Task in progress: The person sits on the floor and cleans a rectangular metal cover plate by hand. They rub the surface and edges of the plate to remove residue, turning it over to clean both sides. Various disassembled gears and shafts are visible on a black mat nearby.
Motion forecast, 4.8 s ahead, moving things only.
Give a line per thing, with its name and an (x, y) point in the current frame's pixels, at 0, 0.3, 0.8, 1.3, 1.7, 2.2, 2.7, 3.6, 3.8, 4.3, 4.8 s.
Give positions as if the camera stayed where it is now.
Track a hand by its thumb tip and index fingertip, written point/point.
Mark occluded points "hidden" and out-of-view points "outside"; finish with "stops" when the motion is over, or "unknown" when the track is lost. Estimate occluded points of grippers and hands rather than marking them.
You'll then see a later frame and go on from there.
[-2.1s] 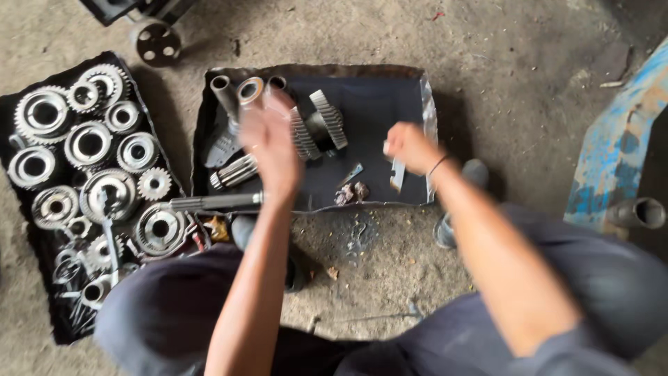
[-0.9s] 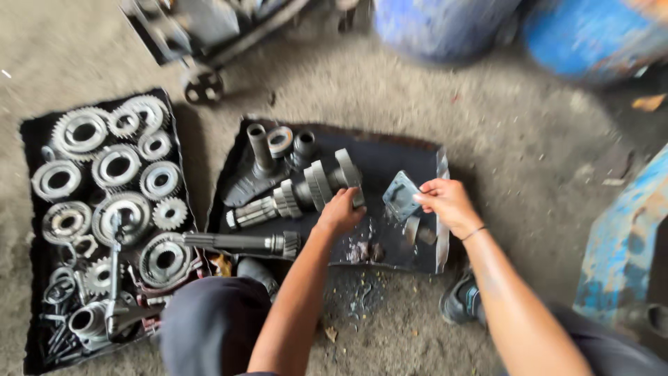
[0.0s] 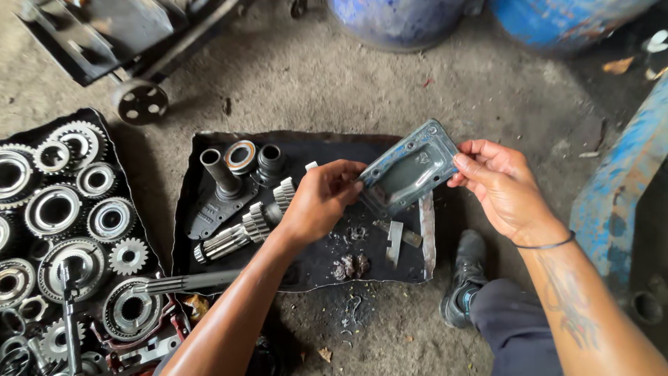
rectangular metal cover plate: (408, 169) (403, 170) (405, 172) (411, 176) (414, 177) (415, 181) (414, 185) stops
left hand: (360, 187)/(366, 174) (357, 184)/(367, 174) (355, 179)/(364, 168) (355, 186)/(372, 182) (358, 197)/(372, 183) (362, 194)/(375, 184) (365, 195)/(374, 192) (362, 199)/(375, 188) (361, 202)/(374, 189) (365, 200)/(373, 196) (364, 199)/(370, 199)

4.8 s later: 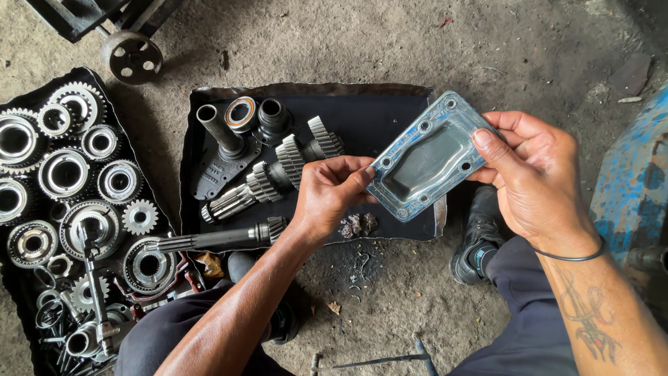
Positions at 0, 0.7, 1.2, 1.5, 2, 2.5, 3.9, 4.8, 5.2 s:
left hand: (369, 169)/(376, 168) (360, 169)/(379, 161) (364, 175)/(377, 176) (367, 171)/(374, 182) (334, 148)/(371, 158) (370, 172)/(379, 162) (373, 174)/(381, 158) (371, 168)/(377, 162) (368, 159)/(372, 169)
right hand: (482, 135)/(473, 122) (489, 131)/(479, 121) (491, 133)/(481, 120) (487, 137)/(479, 124) (488, 135)/(475, 124) (493, 132)/(484, 121) (496, 132)/(488, 122) (481, 141)/(480, 126) (475, 147)/(474, 132)

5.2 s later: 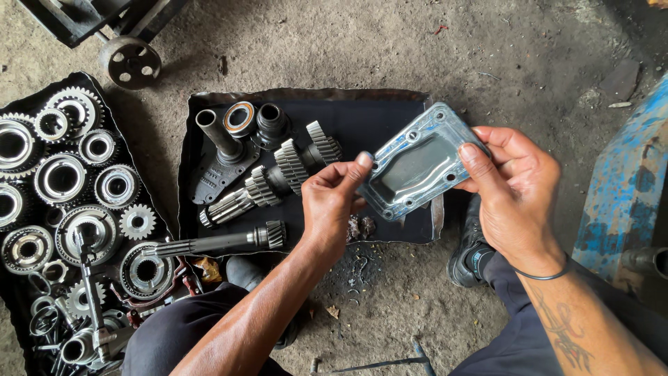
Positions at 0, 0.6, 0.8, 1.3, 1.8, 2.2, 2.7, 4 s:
rectangular metal cover plate: (420, 162) (430, 152) (429, 153) (428, 154) (430, 153) (434, 149) (430, 151) (424, 158)
left hand: (363, 163)/(368, 173) (371, 172)/(378, 158) (371, 171)/(375, 162) (373, 170)/(375, 168) (317, 146)/(354, 148) (370, 167)/(371, 149) (371, 166)/(372, 159) (376, 156)/(383, 149)
right hand: (467, 150)/(466, 136) (488, 133)/(483, 124) (488, 136)/(483, 125) (482, 142)/(482, 127) (490, 138)/(486, 128) (496, 135)/(491, 125) (488, 139)/(485, 128) (482, 142)/(476, 132)

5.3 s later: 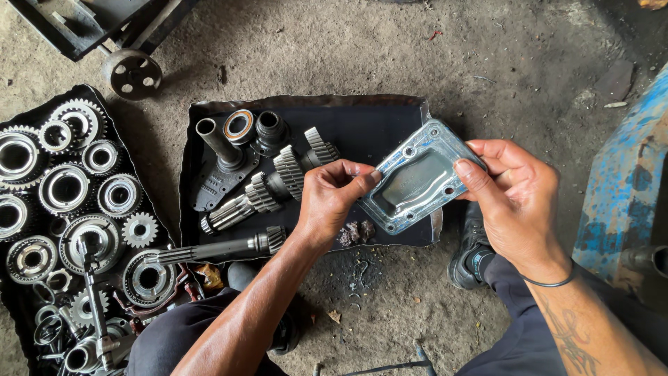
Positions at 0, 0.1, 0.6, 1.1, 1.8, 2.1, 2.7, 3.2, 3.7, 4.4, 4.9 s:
rectangular metal cover plate: (417, 175) (417, 177) (413, 182) (409, 186) (401, 188) (413, 181) (420, 176) (422, 182) (418, 187) (422, 178) (422, 184)
left hand: (374, 177)/(374, 176) (374, 178)/(373, 177) (374, 178)/(370, 183) (377, 175)/(365, 188) (353, 146)/(363, 177) (341, 143)/(355, 153) (378, 174)/(388, 163) (380, 176)/(385, 174) (380, 178)/(384, 179) (350, 152)/(362, 165) (384, 177)/(387, 175)
right hand: (460, 165)/(458, 149) (460, 166)/(458, 150) (454, 171)/(453, 154) (448, 176)/(446, 157) (440, 172)/(434, 157) (464, 161)/(458, 145) (472, 156)/(468, 142) (466, 166)/(463, 149) (461, 172)/(458, 156) (476, 158)/(472, 143) (474, 165)/(470, 147)

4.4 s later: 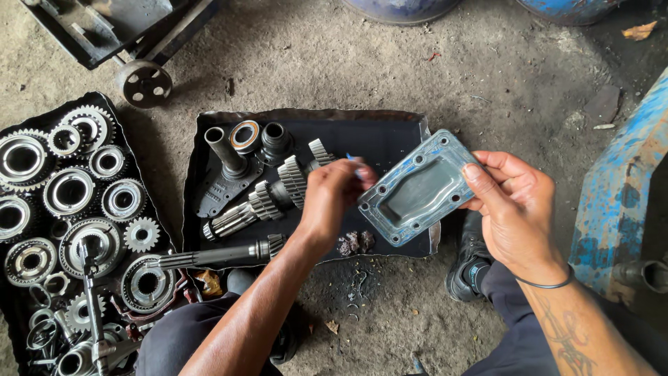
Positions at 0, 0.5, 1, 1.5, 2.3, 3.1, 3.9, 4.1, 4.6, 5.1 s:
rectangular metal cover plate: (421, 188) (420, 194) (422, 201) (418, 204) (425, 195) (420, 203) (416, 201) (421, 200) (421, 207) (417, 210)
left hand: (352, 163)/(363, 175) (385, 187)/(387, 184) (388, 193)/(383, 196) (391, 187)/(374, 200) (394, 178)/(398, 180) (393, 186)/(387, 194) (377, 175)/(393, 178) (390, 187)/(398, 178) (395, 192)/(394, 191) (396, 189)/(392, 192)
right hand: (471, 171)/(467, 157) (469, 176)/(465, 161) (465, 185)/(462, 168) (457, 188)/(454, 172) (475, 175)/(469, 160) (459, 188)/(458, 170) (461, 180)/(456, 167) (466, 179)/(460, 166) (462, 187)/(457, 169) (457, 189)/(454, 172)

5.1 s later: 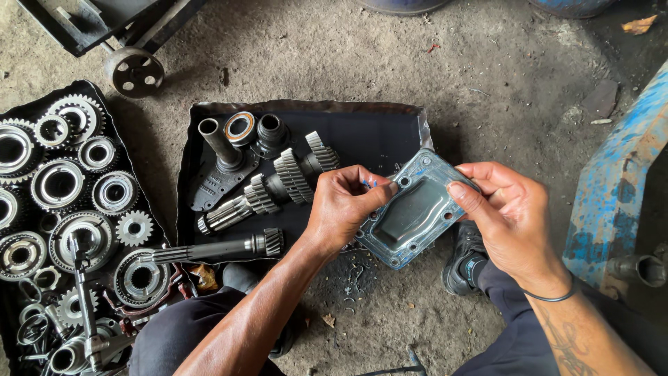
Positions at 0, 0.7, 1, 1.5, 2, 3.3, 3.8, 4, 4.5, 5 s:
rectangular metal cover plate: (414, 209) (418, 195) (424, 189) (423, 187) (418, 189) (406, 193) (413, 184) (424, 179) (416, 199) (407, 209)
left hand: (393, 188)/(389, 191) (368, 163)/(377, 177) (387, 184)/(397, 176) (392, 183)/(393, 172) (390, 184)/(391, 175) (385, 176)/(383, 177) (355, 154)/(375, 159) (345, 168)/(353, 163) (382, 164)/(387, 167) (393, 181)/(399, 176)
right hand: (455, 188)/(452, 171) (464, 172)/(458, 160) (473, 168)/(468, 154) (468, 171)/(466, 155) (459, 175)/(458, 160) (437, 187)/(440, 170) (457, 173)/(457, 159) (475, 166)/(475, 152) (464, 177)/(458, 164) (445, 188)/(441, 172)

